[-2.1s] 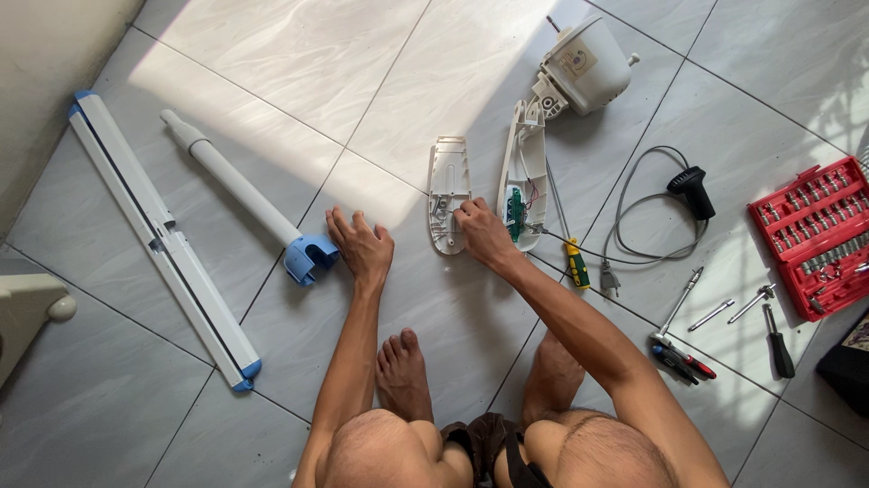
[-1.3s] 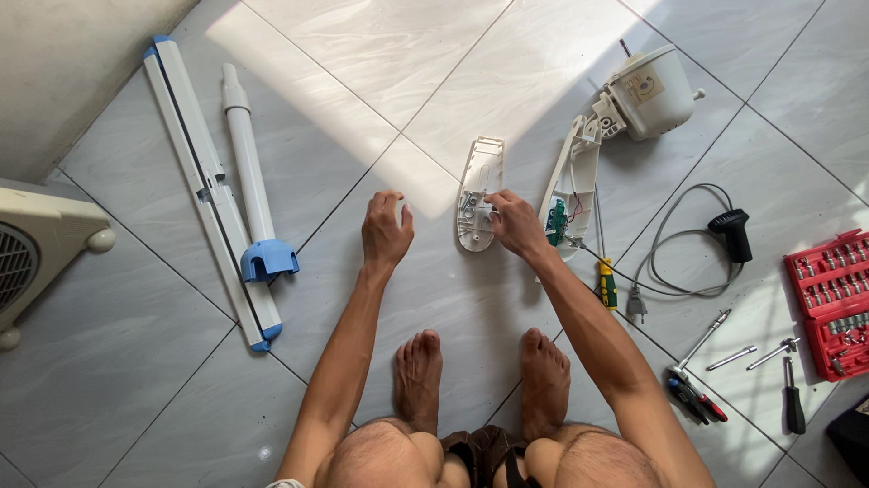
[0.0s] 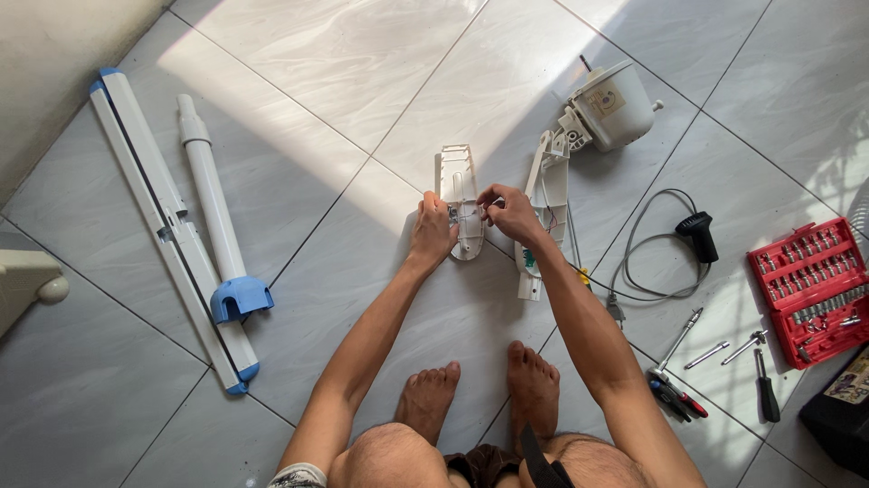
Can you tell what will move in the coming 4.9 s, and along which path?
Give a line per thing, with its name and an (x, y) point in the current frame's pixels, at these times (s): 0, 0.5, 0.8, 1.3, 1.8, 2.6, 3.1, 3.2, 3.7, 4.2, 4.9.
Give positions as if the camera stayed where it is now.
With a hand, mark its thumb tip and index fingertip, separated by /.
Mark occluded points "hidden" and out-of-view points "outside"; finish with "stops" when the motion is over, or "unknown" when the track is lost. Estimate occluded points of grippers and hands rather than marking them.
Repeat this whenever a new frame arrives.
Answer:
white plastic fan housing cover: (460, 201) (458, 202) (459, 205) (448, 202) (444, 202) (442, 194) (443, 193) (445, 189) (455, 191) (456, 200) (555, 168)
left hand: (458, 227)/(446, 210) (453, 220)/(447, 213) (454, 224)/(444, 216) (440, 221)/(439, 210) (391, 216)/(391, 215) (388, 232)/(388, 220) (399, 234)/(388, 211) (392, 233)/(381, 210) (391, 231)/(375, 209) (471, 250)/(442, 217) (539, 218)/(515, 205)
right hand: (481, 204)/(469, 200) (470, 212)/(472, 213) (471, 212)/(470, 209) (456, 212)/(452, 200) (453, 211)/(452, 208) (408, 213)/(401, 206) (444, 212)/(444, 212) (442, 205)/(443, 206) (426, 208)/(439, 205) (488, 234)/(489, 227) (660, 275)/(674, 261)

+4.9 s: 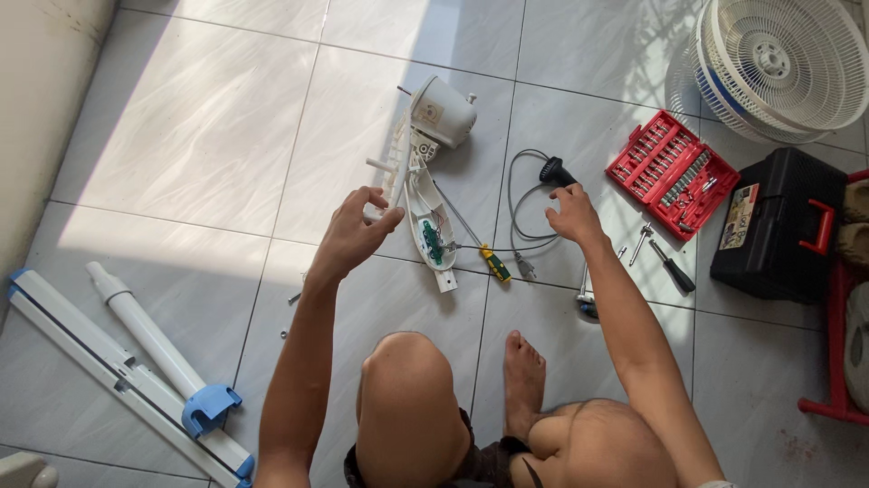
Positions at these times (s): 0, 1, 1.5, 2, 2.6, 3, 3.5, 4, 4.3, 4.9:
white plastic fan housing cover: (394, 169) (428, 135) (415, 132) (396, 141) (390, 122) (387, 132) (374, 138) (381, 165) (392, 180) (396, 145)
black round brush: (557, 174) (401, 143) (393, 153) (418, 115) (481, 83) (451, 104) (465, 96) (463, 106) (451, 126) (463, 115)
left hand: (401, 212)/(385, 210) (350, 157)/(391, 160) (339, 154)/(379, 157) (336, 157)/(367, 157) (318, 147)/(354, 141) (317, 153)/(347, 145) (294, 158)/(326, 151) (279, 192)/(343, 177) (306, 198)/(358, 191) (316, 187)/(350, 181)
right hand: (542, 209)/(548, 193) (424, 176)/(402, 141) (412, 180)/(397, 154) (424, 134)/(417, 101) (476, 94)/(482, 59) (450, 117)/(452, 84) (451, 104)/(459, 76) (452, 113)/(471, 97) (446, 130)/(461, 117) (448, 133)/(462, 116)

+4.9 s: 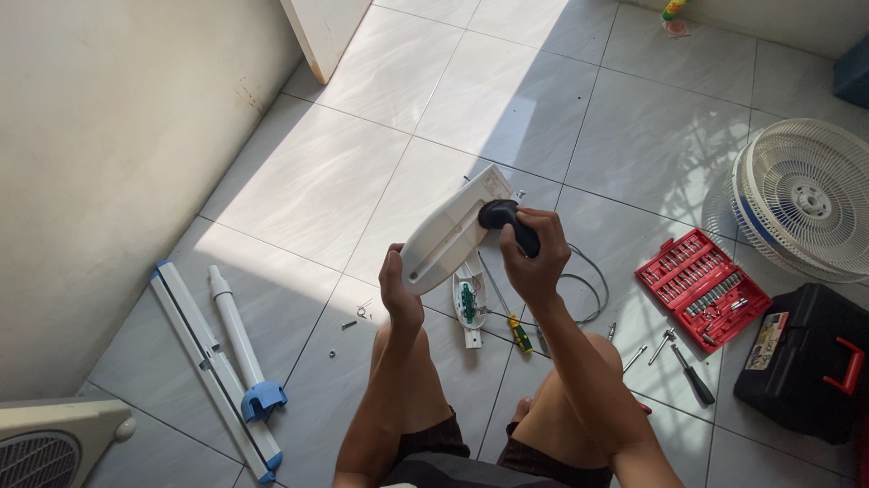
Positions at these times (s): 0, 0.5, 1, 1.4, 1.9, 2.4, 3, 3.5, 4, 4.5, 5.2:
white plastic fan housing cover: (455, 230) (457, 211) (469, 228) (479, 228) (488, 227) (468, 234) (485, 232) (484, 222) (485, 217) (476, 216) (473, 219)
black round brush: (506, 221) (465, 268) (448, 278) (453, 258) (448, 277) (510, 244) (525, 214) (520, 221) (473, 257) (501, 248) (519, 235)
left hand: (391, 251)/(416, 250) (396, 245)/(420, 238) (402, 251)/(426, 259) (406, 255)/(438, 258) (403, 248)/(441, 253) (386, 248)/(418, 252) (458, 281)/(472, 267) (464, 264)/(445, 229) (456, 253)/(447, 227) (435, 249)/(437, 225) (433, 250)/(436, 228)
right hand: (495, 230)/(506, 220) (472, 285)/(479, 273) (454, 293)/(458, 282) (466, 262)/(472, 254) (459, 291)/(462, 283) (515, 257)/(523, 251) (536, 224)/(544, 213) (525, 240)/(533, 219) (472, 269)/(480, 248) (497, 254)/(509, 240) (511, 240)/(527, 230)

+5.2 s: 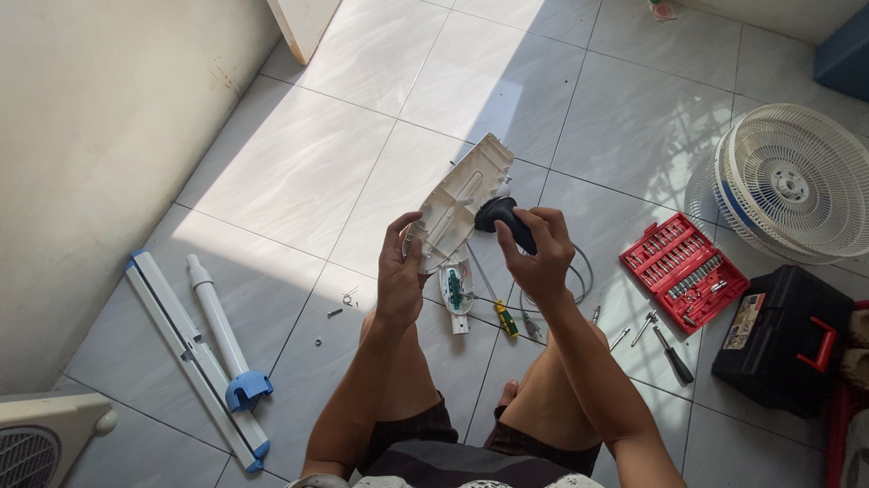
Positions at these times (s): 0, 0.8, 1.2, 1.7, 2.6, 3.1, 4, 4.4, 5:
white plastic fan housing cover: (458, 203) (460, 243) (459, 236) (454, 239) (448, 220) (450, 192) (470, 227) (457, 225) (454, 236)
black round brush: (504, 220) (491, 210) (519, 199) (504, 216) (506, 220) (457, 246) (476, 225) (539, 206) (543, 218)
left hand: (417, 235)/(420, 213) (428, 254)/(433, 225) (420, 257)/(424, 227) (419, 261)/(423, 232) (408, 249)/(414, 223) (427, 256)/(412, 211) (437, 279)/(432, 231) (414, 275)/(416, 231) (405, 276)/(410, 231)
right hand: (496, 225)/(512, 215) (503, 211)/(508, 193) (508, 218)/(522, 204) (498, 232)/(511, 219) (510, 237)/(526, 222) (488, 252)/(492, 233) (504, 234)/(509, 211) (563, 218)/(560, 199) (539, 239)/(557, 225)

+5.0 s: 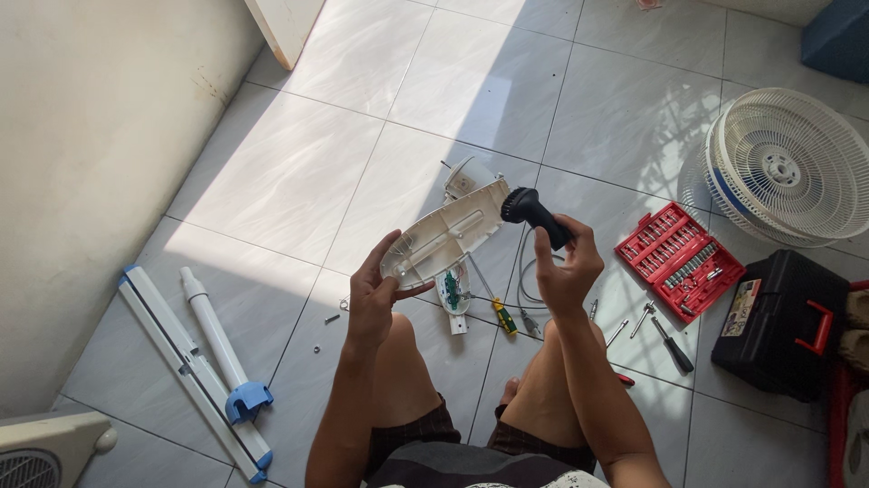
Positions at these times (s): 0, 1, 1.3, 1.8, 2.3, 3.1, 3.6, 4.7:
white plastic fan housing cover: (445, 236) (454, 229) (459, 244) (397, 199) (362, 249) (486, 118) (493, 252) (452, 270)
black round brush: (532, 214) (504, 212) (489, 222) (509, 237) (495, 331) (499, 345) stops
left hand: (398, 278)/(401, 232) (435, 288)/(454, 279) (445, 305)/(458, 297) (382, 254)/(399, 252) (341, 276)/(357, 267) (475, 199)/(480, 194) (430, 196)/(436, 174) (431, 260)/(434, 247)
right hand: (531, 234)/(549, 220) (513, 216)/(513, 194) (501, 228)/(497, 207) (515, 235)/(510, 219) (500, 334)/(505, 321) (449, 108)/(513, 56) (472, 257)/(494, 220) (436, 277)/(460, 247)

